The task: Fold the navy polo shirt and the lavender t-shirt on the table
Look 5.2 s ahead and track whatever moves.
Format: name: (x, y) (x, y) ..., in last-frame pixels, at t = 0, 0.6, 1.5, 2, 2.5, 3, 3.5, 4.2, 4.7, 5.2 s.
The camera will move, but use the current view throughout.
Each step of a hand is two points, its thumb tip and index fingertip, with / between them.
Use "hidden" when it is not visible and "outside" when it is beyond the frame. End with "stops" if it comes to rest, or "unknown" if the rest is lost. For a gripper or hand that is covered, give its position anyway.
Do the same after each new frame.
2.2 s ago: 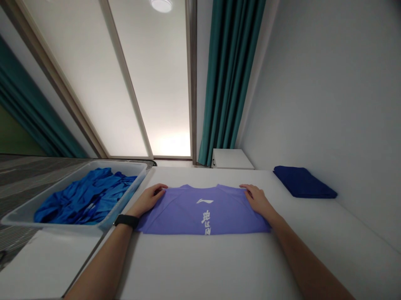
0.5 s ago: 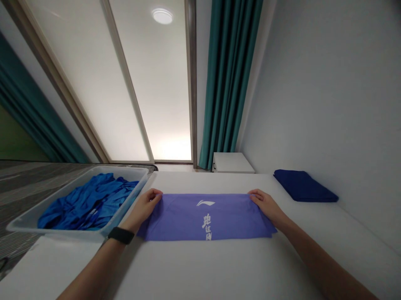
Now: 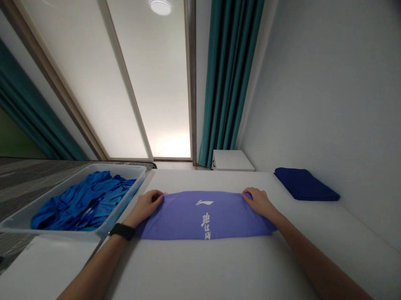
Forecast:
lavender t-shirt: (206, 215) (205, 217) (205, 216) (208, 226) stops
left hand: (164, 196)/(164, 197) (152, 204)/(150, 210) (178, 193)/(178, 195) (177, 200)/(176, 204) (208, 203)/(207, 206) (198, 199)/(195, 204) (189, 199)/(184, 203) (214, 217)/(214, 199) (214, 222)/(214, 204) (224, 233)/(227, 211)
right hand: (244, 195)/(242, 196) (257, 204)/(260, 211) (229, 194)/(227, 194) (235, 202)/(234, 204) (215, 203)/(215, 204) (223, 198)/(222, 201) (230, 197)/(229, 200) (219, 210)/(218, 197) (227, 206)/(222, 195) (264, 214)/(267, 225)

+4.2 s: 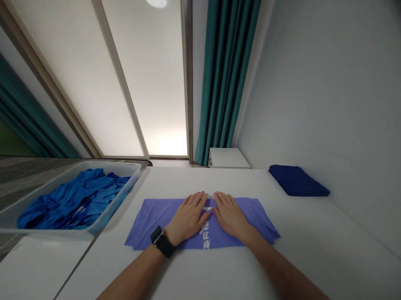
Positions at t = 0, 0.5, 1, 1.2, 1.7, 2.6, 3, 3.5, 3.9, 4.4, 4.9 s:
left hand: (209, 213)/(210, 196) (209, 219)/(209, 200) (219, 228)/(222, 208) (218, 229)/(222, 208) (219, 229)/(223, 209) (264, 221)/(263, 222) (261, 217)/(264, 219) (259, 213)/(259, 214) (255, 218)/(260, 205) (246, 232)/(246, 212) (231, 233)/(236, 212)
right hand: (214, 206)/(213, 194) (222, 202)/(217, 192) (257, 210)/(260, 220) (259, 217)/(262, 224) (268, 219)/(268, 227) (282, 239)/(273, 236) (283, 240)/(274, 234) (284, 240)/(277, 239) (285, 229)/(273, 221) (252, 218)/(245, 204) (254, 219)/(247, 204)

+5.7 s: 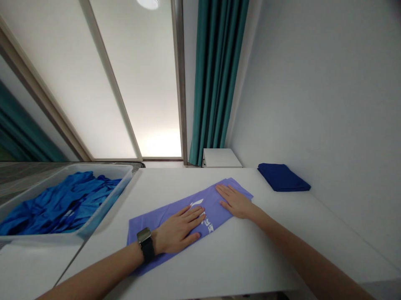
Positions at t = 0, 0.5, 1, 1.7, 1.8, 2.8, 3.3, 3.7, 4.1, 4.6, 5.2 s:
lavender t-shirt: (200, 216) (202, 214) (206, 210) (205, 212) (205, 211) (206, 210) (205, 208) (204, 209) (204, 209) (204, 210) (204, 206)
left hand: (200, 237)/(210, 218) (189, 234)/(200, 215) (207, 250)/(212, 224) (210, 249)/(216, 225) (214, 249)/(216, 225) (185, 199)/(191, 192) (184, 195)/(188, 188) (184, 203)/(192, 198) (183, 203)/(190, 199) (182, 202)/(190, 198) (181, 197)/(188, 194)
right hand: (220, 202)/(215, 189) (216, 195)/(222, 184) (208, 187)/(209, 178) (199, 190)/(201, 180) (197, 189)/(198, 179) (185, 225)/(183, 205) (186, 243)/(180, 217) (195, 210)/(190, 209) (187, 232)/(181, 228) (192, 195)/(185, 195) (190, 169)/(188, 166)

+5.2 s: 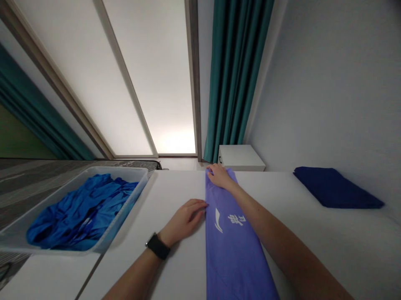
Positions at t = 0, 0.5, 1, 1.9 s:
left hand: (203, 211)/(211, 206) (199, 170)/(202, 169) (205, 174)/(208, 173) (206, 175)/(206, 171)

